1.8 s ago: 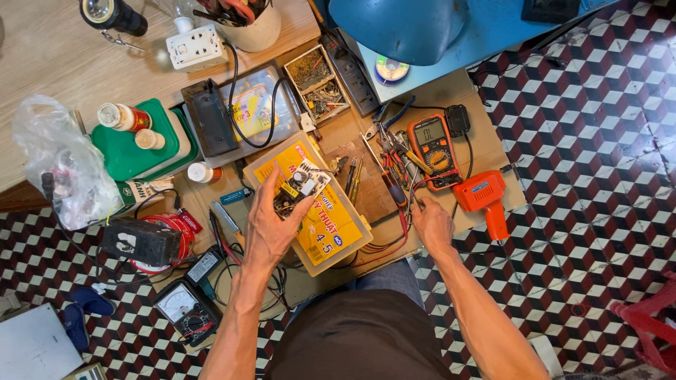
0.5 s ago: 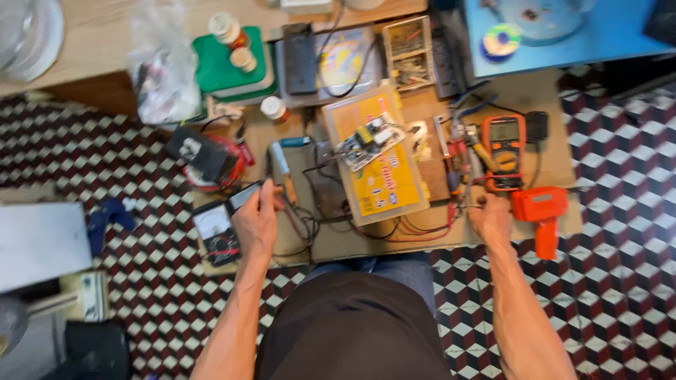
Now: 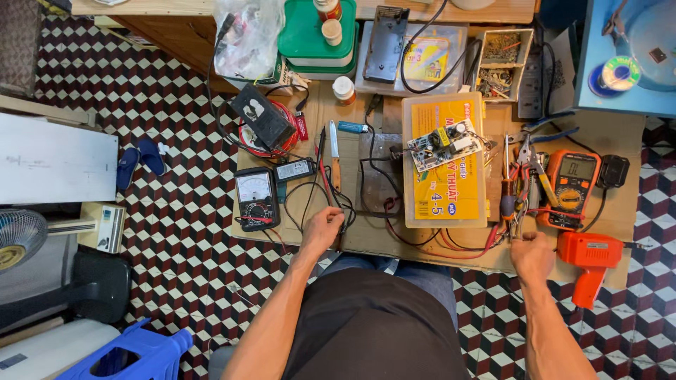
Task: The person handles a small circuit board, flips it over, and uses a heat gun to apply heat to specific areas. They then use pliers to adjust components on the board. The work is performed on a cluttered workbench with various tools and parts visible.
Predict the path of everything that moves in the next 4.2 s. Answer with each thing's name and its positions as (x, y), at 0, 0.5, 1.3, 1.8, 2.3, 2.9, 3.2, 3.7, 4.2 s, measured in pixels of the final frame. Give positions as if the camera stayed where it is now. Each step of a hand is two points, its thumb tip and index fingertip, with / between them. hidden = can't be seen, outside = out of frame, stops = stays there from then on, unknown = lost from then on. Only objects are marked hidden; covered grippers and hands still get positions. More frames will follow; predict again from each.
metal tweezers: (520, 218) (525, 224) (590, 203) (552, 186) (549, 191) (529, 197) (519, 200) (543, 243) (521, 209)
left hand: (342, 214)/(338, 209) (339, 213)/(335, 208) (507, 257)/(511, 240) (495, 237)/(492, 220) (492, 232)/(484, 216) (495, 258)/(486, 242) (497, 263)/(488, 245) (540, 219)/(540, 218) (504, 196)/(488, 182)
right hand: (515, 234)/(527, 234) (503, 239)/(527, 238) (572, 226)/(583, 224) (560, 212)/(551, 208) (565, 204)/(553, 203) (518, 223)/(520, 221) (508, 229)/(513, 232) (566, 283)/(561, 275) (525, 225)/(528, 210)

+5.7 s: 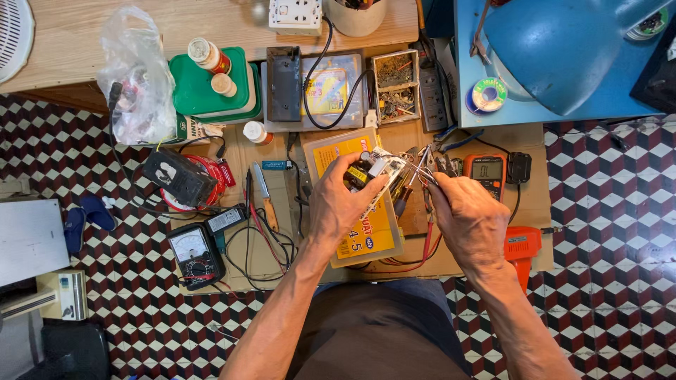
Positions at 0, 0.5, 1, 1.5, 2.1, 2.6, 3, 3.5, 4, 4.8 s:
left hand: (385, 180)/(362, 160) (388, 179)/(365, 156) (388, 181)/(363, 154) (391, 181)/(366, 153) stops

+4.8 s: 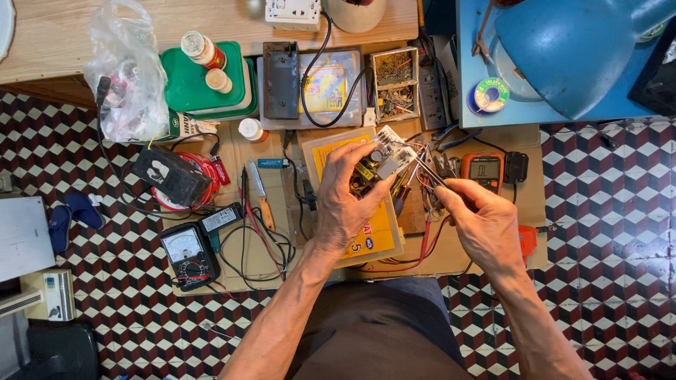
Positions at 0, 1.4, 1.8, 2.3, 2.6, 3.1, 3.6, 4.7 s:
right hand: (442, 193)/(439, 185) (440, 194)/(430, 197) (441, 191)/(445, 178) (445, 186)/(448, 175) (443, 188)/(447, 177) (441, 187)/(446, 177) (440, 188)/(445, 177) (438, 189)/(441, 182)

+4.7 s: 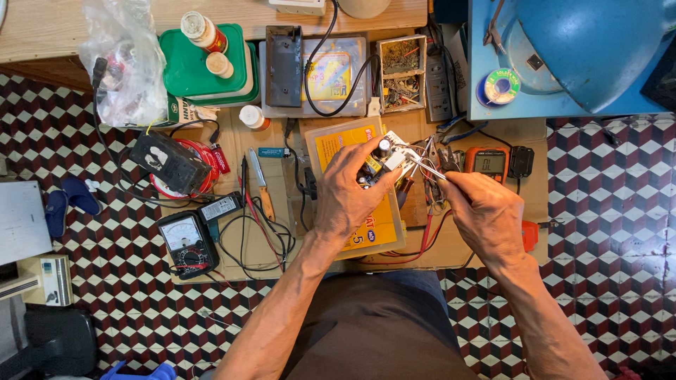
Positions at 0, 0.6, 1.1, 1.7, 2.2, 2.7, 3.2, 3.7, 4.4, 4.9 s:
metal tweezers: (432, 169) (432, 171) (439, 175) (449, 166) (451, 162) (439, 168) (436, 166) stops
left hand: (398, 173)/(379, 138) (398, 180)/(382, 141) (403, 183)/(384, 144) (398, 181)/(384, 141) (379, 173)/(366, 142) (379, 173)/(363, 139) (391, 186)/(386, 163) (390, 185)/(389, 168) stops
right hand: (444, 183)/(447, 177) (444, 185)/(447, 178) (451, 191)/(457, 182) (470, 190)/(477, 177) (441, 161)/(425, 169) (414, 166)/(407, 171) (412, 166)/(407, 173) (412, 168)/(407, 173) stops

